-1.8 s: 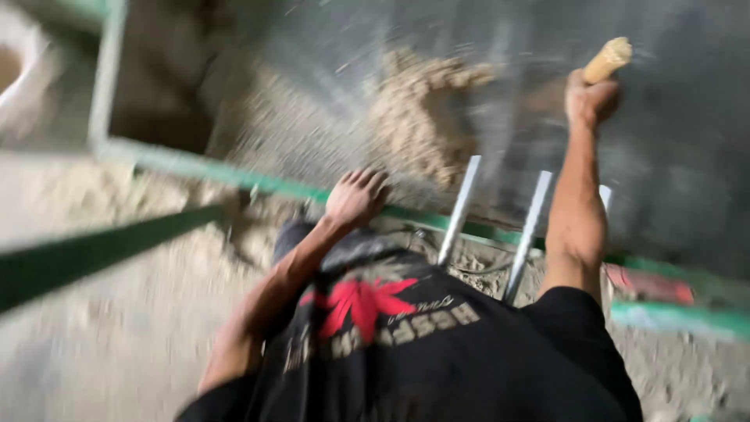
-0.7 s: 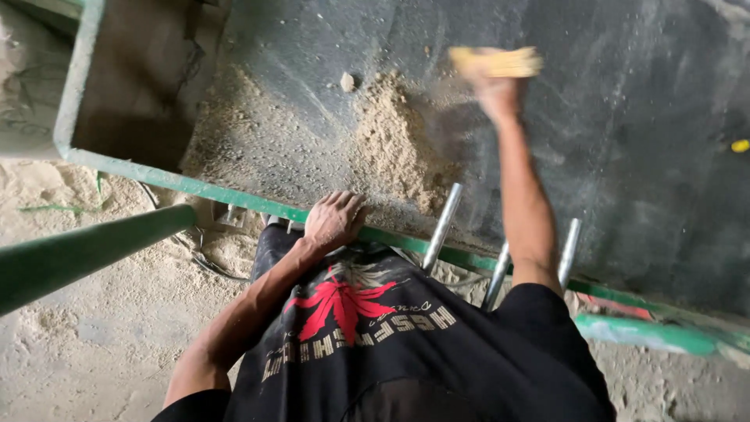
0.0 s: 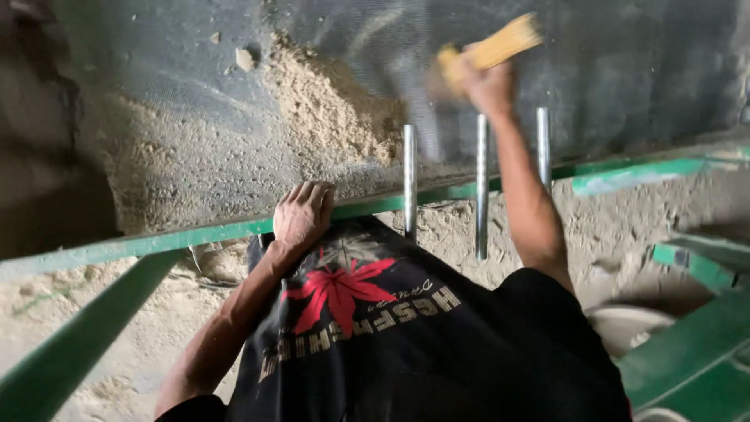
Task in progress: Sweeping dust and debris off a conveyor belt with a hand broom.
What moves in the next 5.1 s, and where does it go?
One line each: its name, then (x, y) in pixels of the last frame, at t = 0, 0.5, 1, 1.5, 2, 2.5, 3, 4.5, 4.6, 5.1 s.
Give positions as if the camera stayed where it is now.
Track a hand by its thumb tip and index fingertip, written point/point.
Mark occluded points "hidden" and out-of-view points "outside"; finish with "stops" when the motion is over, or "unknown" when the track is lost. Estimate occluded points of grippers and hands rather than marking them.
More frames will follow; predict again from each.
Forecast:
straw hand broom: (485, 54) (483, 57) (482, 61) (480, 64) (427, 87) (364, 94) (341, 94) (272, 119) (279, 115) (256, 146)
left hand: (330, 195)/(328, 189) (330, 196)/(330, 189) (328, 197)/(325, 192) (329, 197)/(326, 193) (327, 198)/(325, 195) (328, 198)/(324, 195) (324, 195)/(322, 191) (195, 183)/(181, 178) (191, 188)/(180, 179) (117, 198)/(118, 192)

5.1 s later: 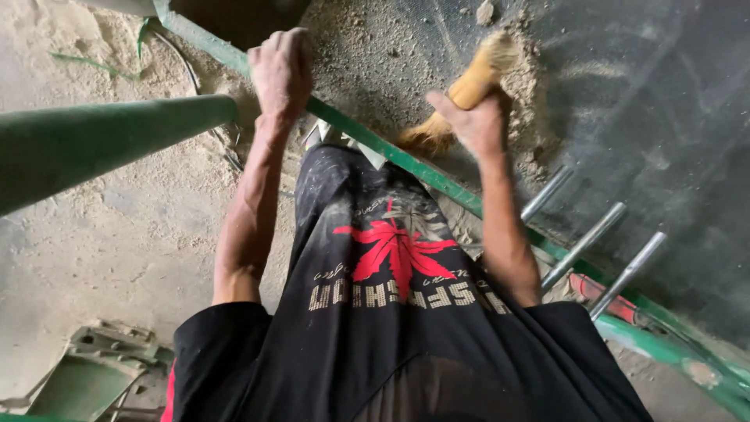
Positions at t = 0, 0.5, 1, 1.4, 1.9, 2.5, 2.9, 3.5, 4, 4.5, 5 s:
straw hand broom: (465, 91) (513, 90) (486, 93) (448, 76) (416, 77) (400, 52) (343, 27) (397, 7) (389, 34) (381, 26) (443, 58)
left hand: (303, 40)/(303, 35) (324, 48)/(320, 50) (297, 42)/(297, 21) (285, 48)/(285, 15) (284, 47)/(285, 16) (244, 30)/(248, 0) (241, 25)/outside (243, 18)/outside (249, 21)/outside (253, 20)/outside (257, 20)/outside
right hand: (433, 97)/(453, 94) (464, 117)/(464, 104) (438, 117)/(437, 103) (412, 113)/(406, 91) (387, 104)/(387, 93) (384, 75)/(392, 81) (328, 50)/(336, 59) (376, 15)/(377, 7) (364, 43)/(370, 30) (359, 37)/(360, 25) (402, 73)/(401, 63)

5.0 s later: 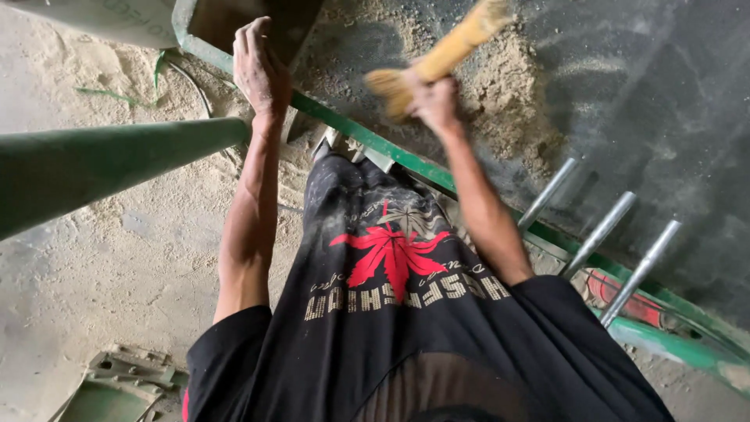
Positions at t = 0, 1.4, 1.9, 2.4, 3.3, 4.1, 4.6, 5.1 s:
straw hand broom: (436, 62) (739, 181) (605, 116) (619, 79) (634, 54) (587, 60) (530, 77) (236, 197)
left hand: (261, 36)/(263, 17) (495, 68)/(490, 28) (493, 35)/(490, 1) (486, 37)/(482, 4) (504, 80)/(500, 52) (466, 59)/(474, 48) (384, 95)/(391, 76) (191, 318)/(192, 300)
right hand: (398, 78)/(397, 69) (703, 158)/(719, 151) (596, 128)/(610, 121) (591, 88)/(591, 95) (597, 45)/(611, 29) (542, 61)/(526, 68) (461, 94)/(450, 95) (249, 211)/(246, 198)

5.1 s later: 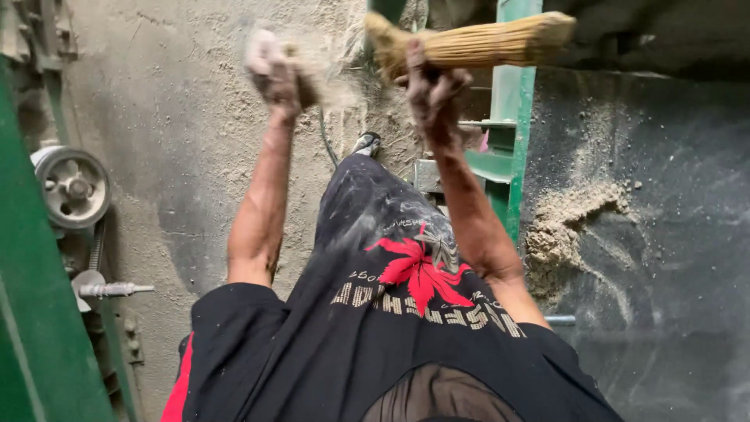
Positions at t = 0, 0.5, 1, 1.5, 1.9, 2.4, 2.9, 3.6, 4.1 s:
straw hand broom: (466, 46) (702, 271) (669, 336) (643, 301) (616, 273) (615, 309) (667, 286) (430, 43) (581, 107)
left hand: (292, 47)/(307, 43) (569, 130)/(578, 118) (642, 209)/(660, 194) (599, 226)/(603, 228) (608, 226)/(605, 230) (606, 223)/(597, 236) (640, 179)/(646, 196) (312, 29)/(319, 20) (431, 16)/(434, 7)
right hand: (461, 62)/(458, 58) (674, 223)/(678, 218) (665, 314)/(677, 322) (636, 278)/(641, 284) (600, 266)/(605, 276) (616, 275)/(611, 272) (661, 245)/(657, 242) (425, 32)/(427, 26) (550, 73)/(559, 65)

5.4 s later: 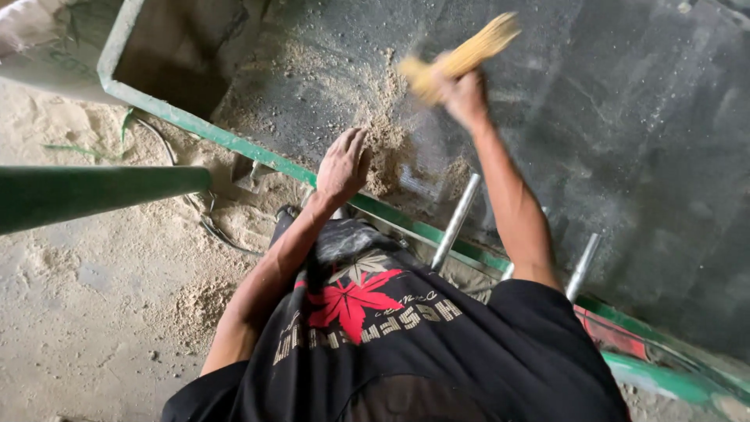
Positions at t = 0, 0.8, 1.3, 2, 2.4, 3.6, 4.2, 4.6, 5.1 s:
straw hand broom: (457, 62) outside (444, 28) (367, 38) outside (441, 99) (404, 140) (464, 123) (433, 127)
left hand: (368, 151)/(363, 129) (360, 156)/(358, 142) (362, 151)/(360, 138) (360, 152)/(356, 136) (353, 148)/(349, 133) (301, 139)/(305, 120) (306, 141)/(311, 126) stops
right hand: (436, 72)/(436, 69) outside (419, 49)/(417, 46) (363, 54)/(358, 45) (303, 3)/(315, 6) (410, 104)/(410, 95) (392, 174)/(396, 174) (451, 155)/(455, 142) (422, 153)/(414, 143)

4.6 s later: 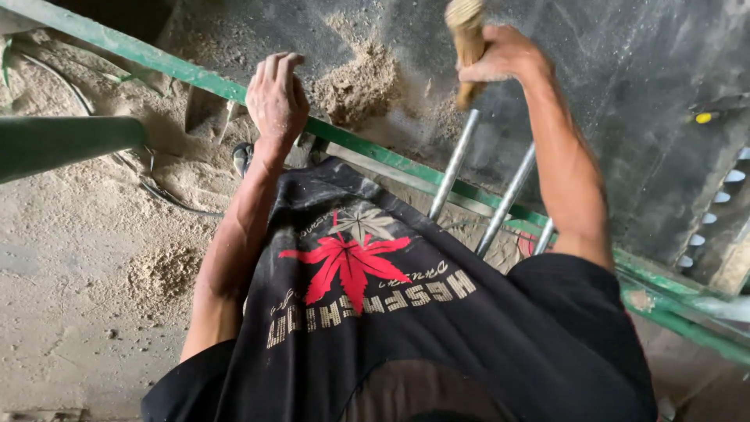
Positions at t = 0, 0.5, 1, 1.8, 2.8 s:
straw hand broom: (469, 49) (442, 53) (411, 57) (447, 89) (420, 93)
left hand: (289, 68)/(295, 56) (287, 69)/(296, 57) (289, 67)/(297, 60) (380, 54)/(380, 33) (345, 90)/(334, 81)
right hand: (454, 86)/(456, 71) (430, 84)/(418, 73) (399, 89)/(387, 79) (407, 83)/(409, 80) (383, 88)/(381, 87)

